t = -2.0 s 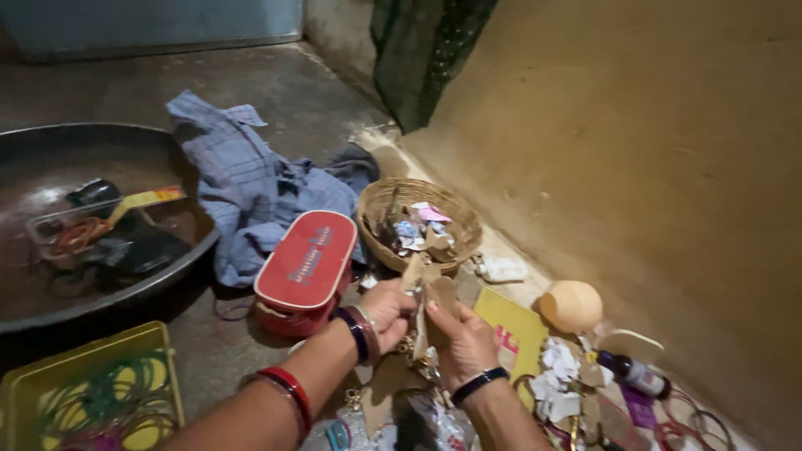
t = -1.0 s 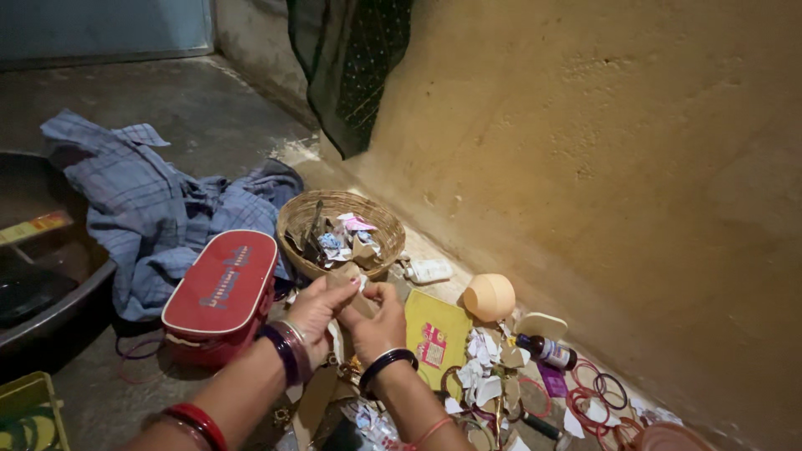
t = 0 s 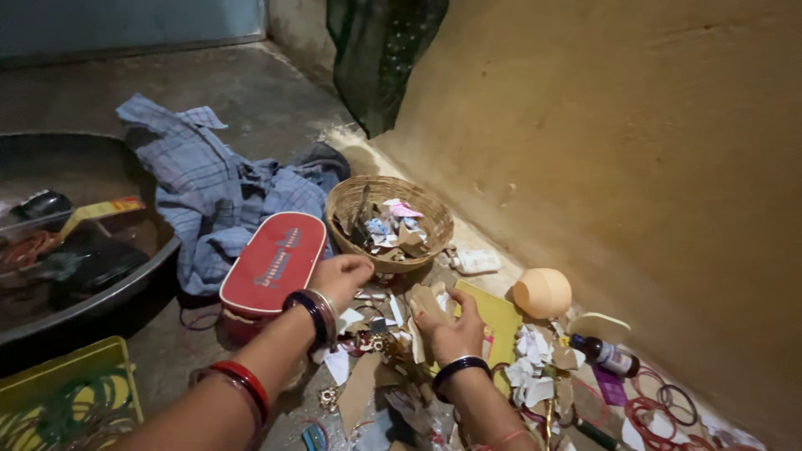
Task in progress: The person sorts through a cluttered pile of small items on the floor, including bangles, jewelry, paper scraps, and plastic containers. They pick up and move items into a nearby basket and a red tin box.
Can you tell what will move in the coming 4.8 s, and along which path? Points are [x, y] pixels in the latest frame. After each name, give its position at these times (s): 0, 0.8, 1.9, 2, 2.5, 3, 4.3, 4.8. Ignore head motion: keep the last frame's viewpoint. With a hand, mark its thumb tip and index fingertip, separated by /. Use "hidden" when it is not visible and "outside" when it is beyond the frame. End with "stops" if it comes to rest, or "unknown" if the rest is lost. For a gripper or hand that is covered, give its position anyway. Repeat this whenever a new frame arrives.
red zippered case: [273, 271] [273, 271] [273, 271] [273, 271] [273, 271] [269, 256] [237, 263] [241, 269]
bunch of brown cardboard scraps: [427, 313] [418, 328] [398, 304] [398, 302] [399, 212] [401, 223] stops
left hand: [371, 267]/[372, 266] [348, 297]/[352, 299] [405, 318]/[394, 310] [403, 314]/[393, 306] [361, 186]/[398, 194] [352, 258]/[352, 226] [278, 306]/[292, 290] [322, 363]/[339, 324]
right hand: [418, 315]/[447, 293] [410, 331]/[418, 317] [387, 334]/[398, 313] [383, 328]/[395, 301] [391, 226]/[407, 201] [375, 282]/[389, 254] [383, 328]/[389, 308] [381, 366]/[374, 349]

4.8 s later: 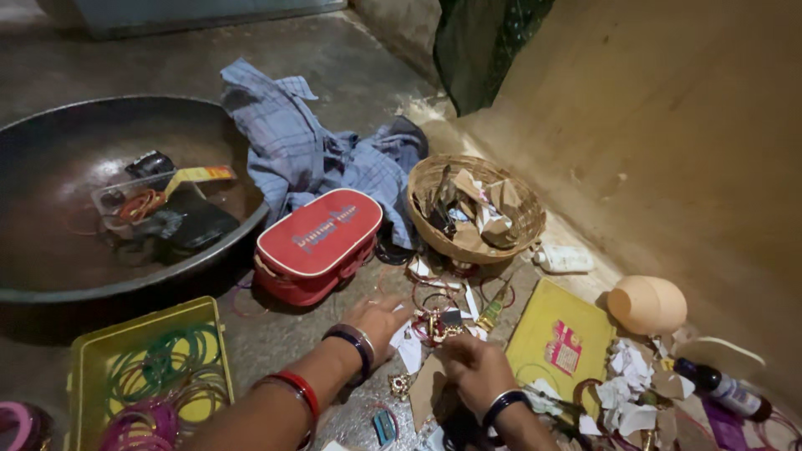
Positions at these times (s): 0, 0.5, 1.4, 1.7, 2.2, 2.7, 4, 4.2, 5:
crumpled white paper: [406, 345] [414, 350] [477, 341] [497, 348] [494, 367] [495, 367] [471, 312] [476, 290] [497, 248]
left hand: [391, 349]/[412, 311] [390, 345]/[410, 333] [487, 349]/[485, 320] [479, 354]/[473, 308] [410, 389]/[414, 341] [420, 347]/[429, 341] [463, 275]/[464, 293] [443, 269]/[453, 280] [430, 278]/[428, 289]
right hand: [452, 361]/[445, 342] [441, 391]/[435, 366] [488, 312]/[477, 317] [484, 338]/[484, 318] [468, 354]/[471, 358] [467, 357]/[473, 371] [475, 283]/[473, 282] [485, 269]/[483, 268] [492, 287]/[489, 286]

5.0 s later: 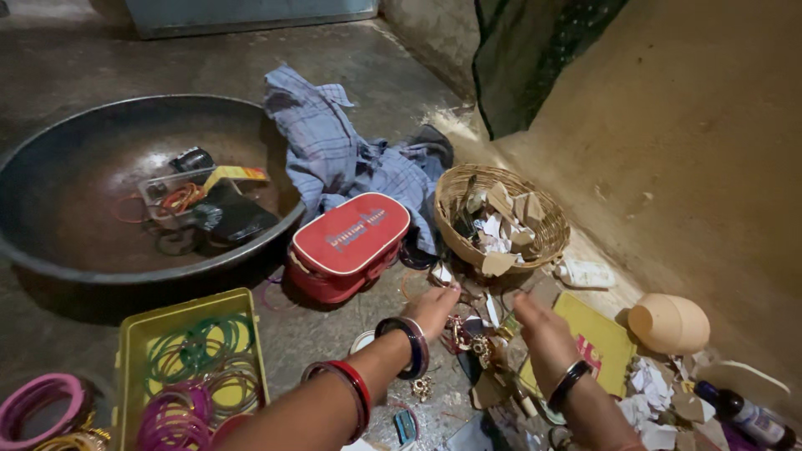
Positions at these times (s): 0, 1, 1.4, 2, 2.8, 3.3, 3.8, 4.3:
white plastic spoon: hidden hidden [479, 309] [479, 309] [479, 309] [464, 308] [478, 338] [531, 334]
left hand: [455, 286]/[451, 297] [453, 315]/[450, 282] [451, 349]/[448, 317] [459, 330]/[468, 312] [444, 315]/[453, 293] [448, 320]/[448, 290] [451, 313]/[450, 299] [454, 305]/[453, 285]
right hand: [518, 298]/[512, 297] [462, 316]/[465, 295] [471, 358]/[466, 334] [496, 339]/[483, 317] [542, 351]/[536, 332] [481, 326]/[474, 296] [488, 353]/[483, 346] [525, 324]/[506, 326]

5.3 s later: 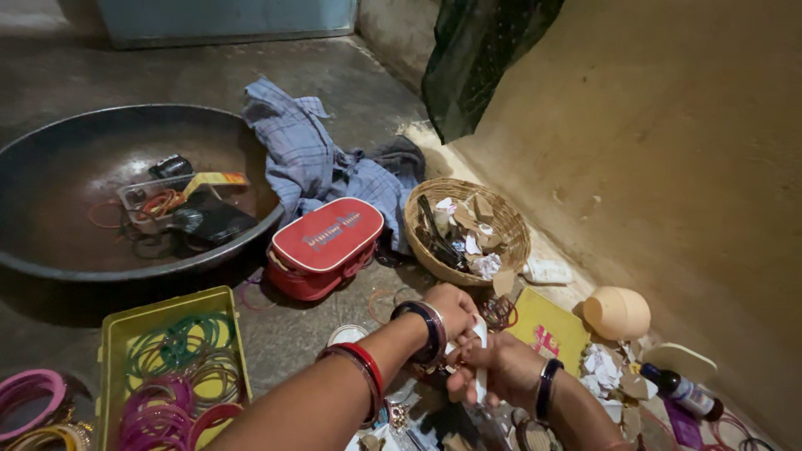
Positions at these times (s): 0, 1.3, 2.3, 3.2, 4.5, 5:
white plastic spoon: [481, 355] [473, 314] [464, 293] [392, 280] [454, 294] hidden
bunch of white paper scraps: [442, 347] [442, 347] [442, 347] [440, 348] [464, 327] [468, 333]
left hand: [475, 320]/[478, 323] [452, 294]/[460, 296] [480, 293]/[496, 312] [396, 298]/[405, 294] [467, 303]/[475, 317] [475, 300]/[477, 301]
right hand: [467, 352]/[456, 360] [475, 328]/[470, 336] [481, 315]/[474, 336] [457, 340]/[456, 337] [507, 320]/[502, 313] [497, 325]/[488, 311]

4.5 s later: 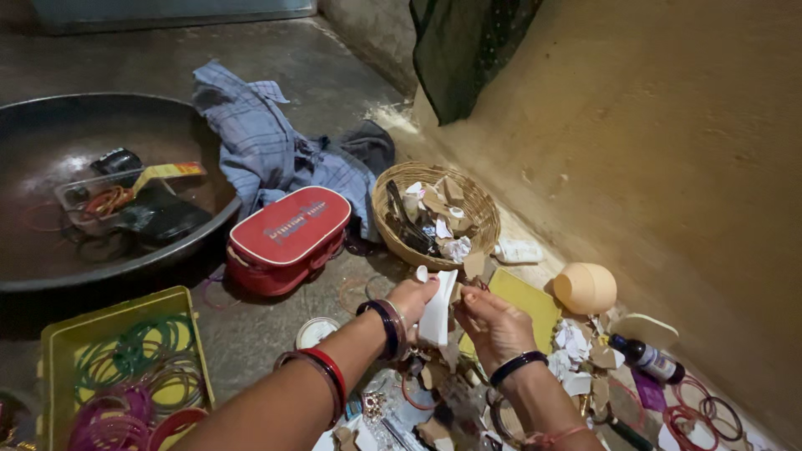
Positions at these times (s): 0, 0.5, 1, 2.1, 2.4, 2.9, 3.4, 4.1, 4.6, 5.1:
white plastic spoon: [422, 276] hidden hidden [452, 362] [394, 401] stops
bunch of white paper scraps: [436, 308] [437, 315] [434, 303] [465, 297] [460, 298] [459, 290] [468, 309] [425, 319] [433, 324] [487, 309]
left hand: [435, 284]/[445, 297] [441, 279]/[444, 280] [416, 265]/[432, 274] [461, 255]/[474, 281] [458, 264]/[470, 276] [439, 259]/[437, 256] [479, 281]/[467, 302] [434, 299]/[425, 302] [439, 309]/[432, 309] [493, 278]/[496, 290]
right hand: [471, 297]/[466, 291] [461, 303]/[453, 290] [442, 317]/[439, 316] [468, 280]/[460, 282] [461, 283]/[457, 276] [473, 285]/[470, 290] [476, 289]/[476, 283] [464, 357]/[457, 344] [468, 354]/[462, 344] [488, 313]/[490, 300]

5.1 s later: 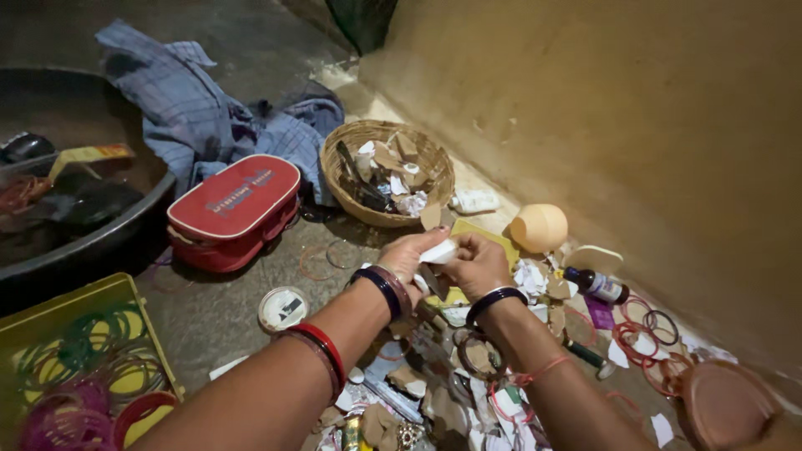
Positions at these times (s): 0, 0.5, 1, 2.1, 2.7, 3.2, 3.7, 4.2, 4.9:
bunch of white paper scraps: [436, 256] [444, 254] [431, 247] [420, 290] [429, 288] [466, 255] [455, 250] [467, 240] [445, 244]
small crumpled white scrap: hidden hidden [464, 306] [456, 303] [483, 283] [477, 253] [460, 248] [473, 239] [447, 230]
left hand: [443, 225]/[447, 237] [451, 234]/[454, 239] [436, 229]/[437, 239] [429, 277]/[426, 274] [438, 271]/[440, 266] [475, 239]/[474, 252] [452, 231]/[455, 237] [464, 209]/[475, 231] [461, 253]/[456, 239]
right hand: [441, 260]/[443, 248] [443, 265]/[442, 261] [476, 269]/[471, 261] [480, 324]/[460, 306] [495, 291]/[499, 288] [469, 268]/[466, 266] [465, 261]/[474, 232] [472, 254]/[472, 227] [507, 272]/[516, 248]

